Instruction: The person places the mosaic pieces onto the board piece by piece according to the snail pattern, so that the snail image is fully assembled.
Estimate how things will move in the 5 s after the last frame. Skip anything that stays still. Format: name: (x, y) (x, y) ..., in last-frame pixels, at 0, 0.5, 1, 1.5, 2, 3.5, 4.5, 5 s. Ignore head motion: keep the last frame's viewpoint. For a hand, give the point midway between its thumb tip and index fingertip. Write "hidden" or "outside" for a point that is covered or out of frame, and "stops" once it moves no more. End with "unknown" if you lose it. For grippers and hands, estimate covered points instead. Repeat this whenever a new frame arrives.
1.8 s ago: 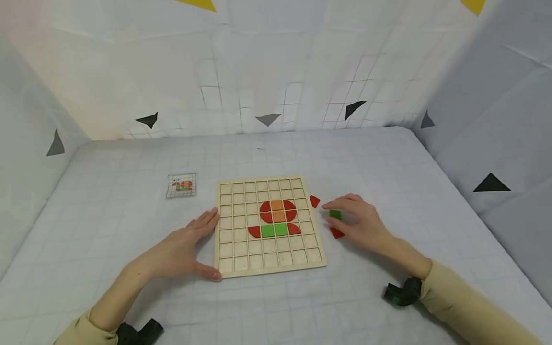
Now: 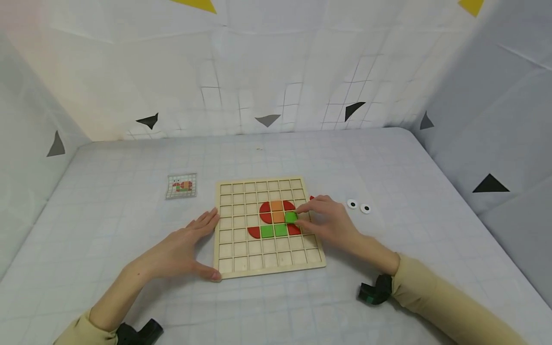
green square tile: (292, 218) (264, 219) (251, 220) stops
red quarter-circle tile: (336, 232) (336, 232) (336, 232) (336, 232) (336, 232) (336, 230) (262, 211) (252, 208)
right hand: (303, 220) (274, 221) (261, 222) (262, 221) (273, 214) (343, 231) (266, 211) (255, 208)

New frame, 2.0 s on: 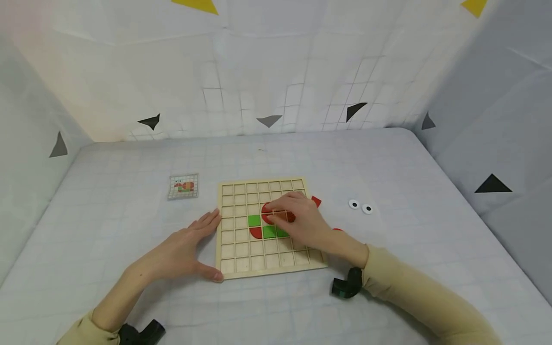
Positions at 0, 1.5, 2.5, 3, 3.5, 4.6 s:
red quarter-circle tile: (338, 230) (338, 230) (264, 211) (254, 208) stops
right hand: (275, 215) (345, 232) (267, 212) (257, 208) (257, 209) (311, 194)

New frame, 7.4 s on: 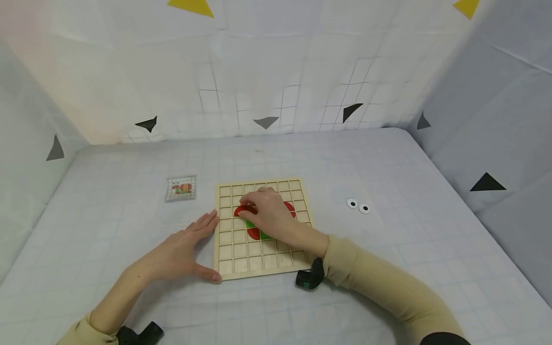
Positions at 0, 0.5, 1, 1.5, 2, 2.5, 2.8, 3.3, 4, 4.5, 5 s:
round white eye piece: (352, 203) (352, 203) (352, 203) (352, 203) (352, 201) (350, 202) (349, 202) (345, 202) (272, 197) (249, 197) (249, 198)
right hand: (245, 209) (244, 210) (267, 208) (337, 198) (357, 202) (358, 202) (358, 202) (352, 203) (278, 199) (253, 198) (253, 199)

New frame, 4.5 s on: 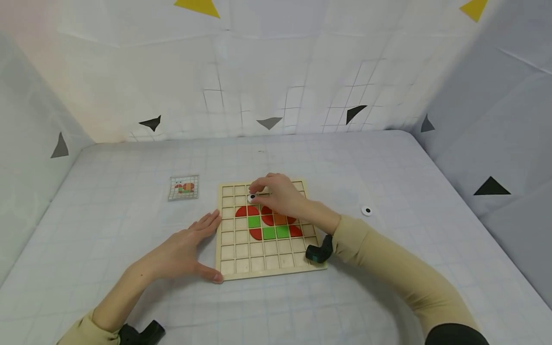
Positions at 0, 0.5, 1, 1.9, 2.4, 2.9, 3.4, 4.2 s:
round white eye piece: (367, 211) (367, 211) (367, 211) (367, 209) (365, 207) (365, 207) (355, 205) (252, 197)
right hand: (256, 198) (256, 199) (276, 196) (370, 209) (371, 208) (374, 207) (363, 206) (259, 197)

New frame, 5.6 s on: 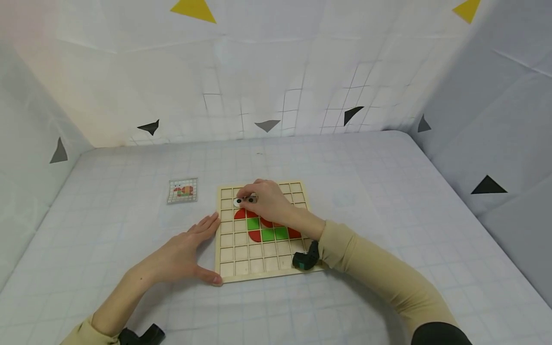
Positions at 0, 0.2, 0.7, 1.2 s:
right hand: (244, 202) (246, 200) (302, 197) (370, 198)

